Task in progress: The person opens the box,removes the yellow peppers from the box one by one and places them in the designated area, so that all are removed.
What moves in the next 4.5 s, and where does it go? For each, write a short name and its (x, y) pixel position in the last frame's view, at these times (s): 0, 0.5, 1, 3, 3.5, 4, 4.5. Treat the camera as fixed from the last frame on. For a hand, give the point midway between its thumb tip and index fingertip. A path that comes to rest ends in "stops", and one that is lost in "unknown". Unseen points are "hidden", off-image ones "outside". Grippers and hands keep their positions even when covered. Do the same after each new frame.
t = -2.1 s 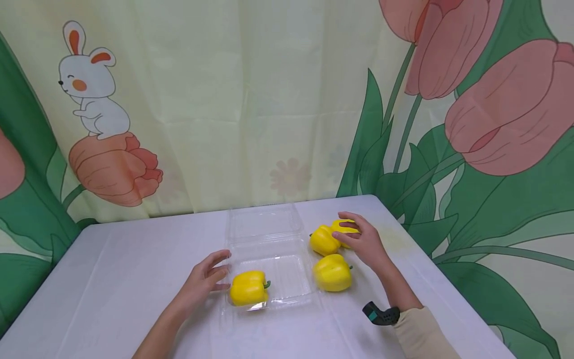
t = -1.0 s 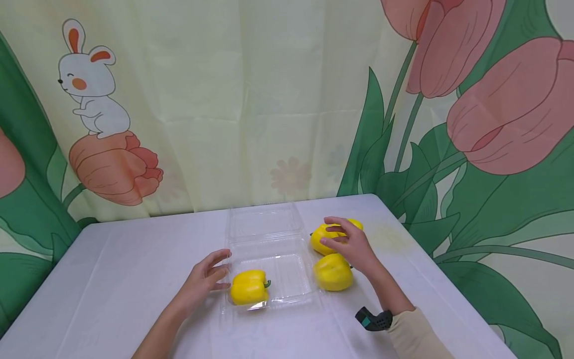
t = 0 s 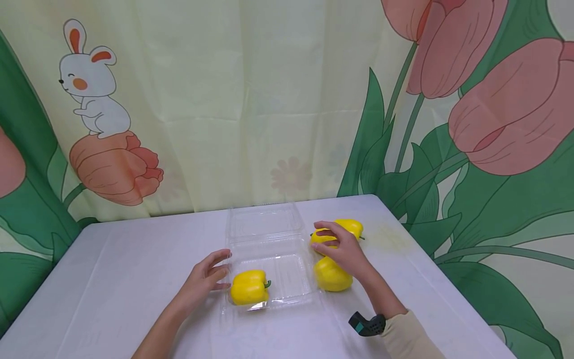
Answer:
right hand: (316, 235) (312, 237) (308, 240) (292, 251) (288, 255) (284, 258) (280, 261)

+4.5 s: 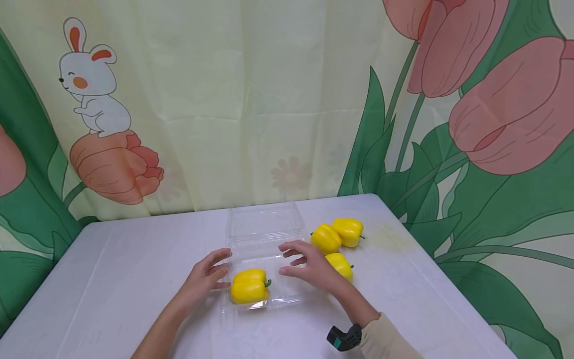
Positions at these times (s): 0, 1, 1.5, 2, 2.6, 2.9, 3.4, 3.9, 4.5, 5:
right hand: (281, 260) (272, 267) (269, 270) (265, 272) (260, 276) (258, 279) stops

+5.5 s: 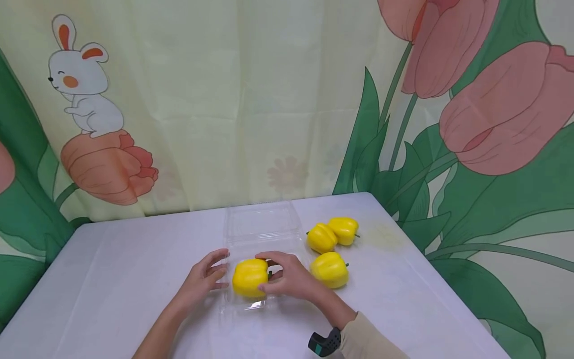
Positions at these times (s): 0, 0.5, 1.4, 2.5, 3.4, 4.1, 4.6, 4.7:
yellow bell pepper: (251, 278) (261, 268) (268, 263) (273, 262) (279, 258) (284, 256) stops
right hand: (259, 272) (270, 261) (276, 259) (282, 257) (288, 253) (294, 252) stops

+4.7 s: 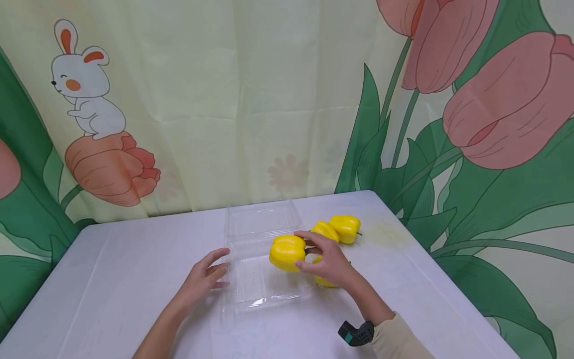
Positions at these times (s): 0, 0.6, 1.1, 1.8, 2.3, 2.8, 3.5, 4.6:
yellow bell pepper: (288, 253) (291, 252) (294, 251) (298, 249) (302, 248) (305, 247) (311, 246) (319, 243)
right hand: (297, 249) (301, 248) (304, 247) (309, 245) (312, 244) (315, 244) (322, 242) (330, 240)

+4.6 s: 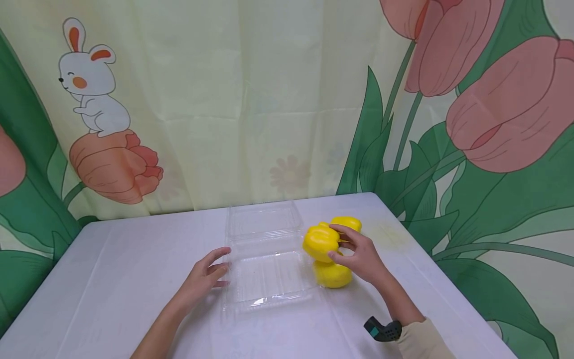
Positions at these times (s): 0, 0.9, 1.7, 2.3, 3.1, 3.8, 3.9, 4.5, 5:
yellow bell pepper: (321, 243) (329, 242) (337, 241) (343, 240) (352, 242) (358, 243) (359, 243) (362, 246) (363, 250)
right hand: (332, 240) (340, 239) (348, 238) (353, 237) (363, 238) (370, 240) (370, 240) (374, 243) (374, 246)

